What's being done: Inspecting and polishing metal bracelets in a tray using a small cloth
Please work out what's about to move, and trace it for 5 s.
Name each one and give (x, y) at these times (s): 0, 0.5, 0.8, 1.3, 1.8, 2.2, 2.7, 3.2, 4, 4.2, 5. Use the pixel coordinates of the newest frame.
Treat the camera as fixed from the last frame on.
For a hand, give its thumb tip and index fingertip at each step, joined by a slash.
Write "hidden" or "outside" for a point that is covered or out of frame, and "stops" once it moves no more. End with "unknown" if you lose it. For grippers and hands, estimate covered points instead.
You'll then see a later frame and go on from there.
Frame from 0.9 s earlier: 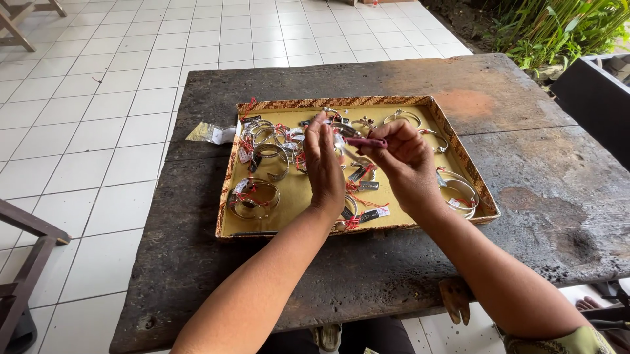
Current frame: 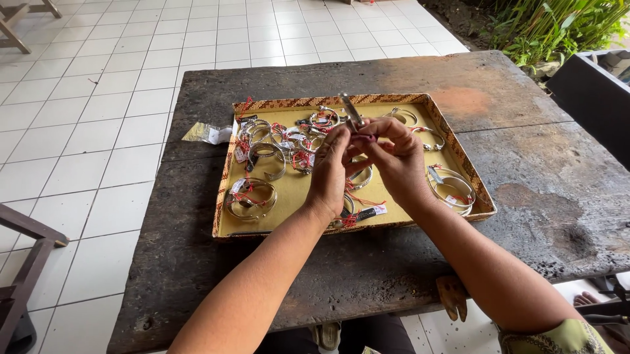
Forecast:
silver cuff bracelet: (351, 116) (346, 110) (349, 113) (343, 125) (345, 130) (345, 134) (346, 132) (335, 155) (354, 168) (367, 170) (360, 167)
small maroon polishing cloth: (363, 139) (365, 133) (370, 128) (365, 139) (366, 142) (364, 144) (357, 148) (356, 165) (376, 162) (376, 145) hidden
left hand: (346, 124)/(366, 130) (362, 149)/(365, 123) (364, 148)/(368, 123) (360, 161)/(366, 141) (366, 165)/(364, 135) (364, 172)/(361, 137) (358, 177)/(353, 137) (336, 152)/(345, 152) (357, 161)/(363, 172) (352, 171)/(364, 178) (350, 176)/(361, 186)
right hand: (354, 138)/(360, 136) (356, 134)/(363, 129) (360, 129)/(367, 128) (349, 142)/(356, 136) (354, 144)/(369, 141) (353, 147)/(368, 143) (344, 155)/(358, 147) (356, 170)/(355, 163) (371, 166)/(367, 158) (369, 150)/(366, 144) (354, 160)/(340, 154)

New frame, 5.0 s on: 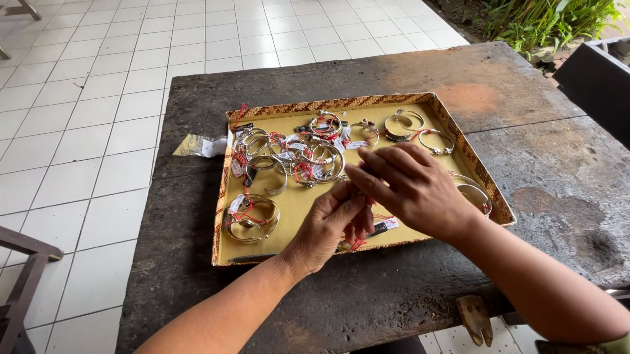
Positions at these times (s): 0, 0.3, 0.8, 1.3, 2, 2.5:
silver cuff bracelet: (374, 182) (370, 180) (371, 187) (360, 177) (347, 164) (341, 166)
left hand: (364, 193)/(375, 202) (368, 201)/(376, 208) (367, 202)/(377, 210) (363, 199)/(373, 206) (347, 181)/(356, 184) (341, 176)/(344, 181)
right hand: (370, 176)/(353, 170) (376, 160)/(368, 156) (372, 167)/(362, 163) (366, 176)/(355, 173) (377, 174)/(365, 170) (388, 172)/(390, 169)

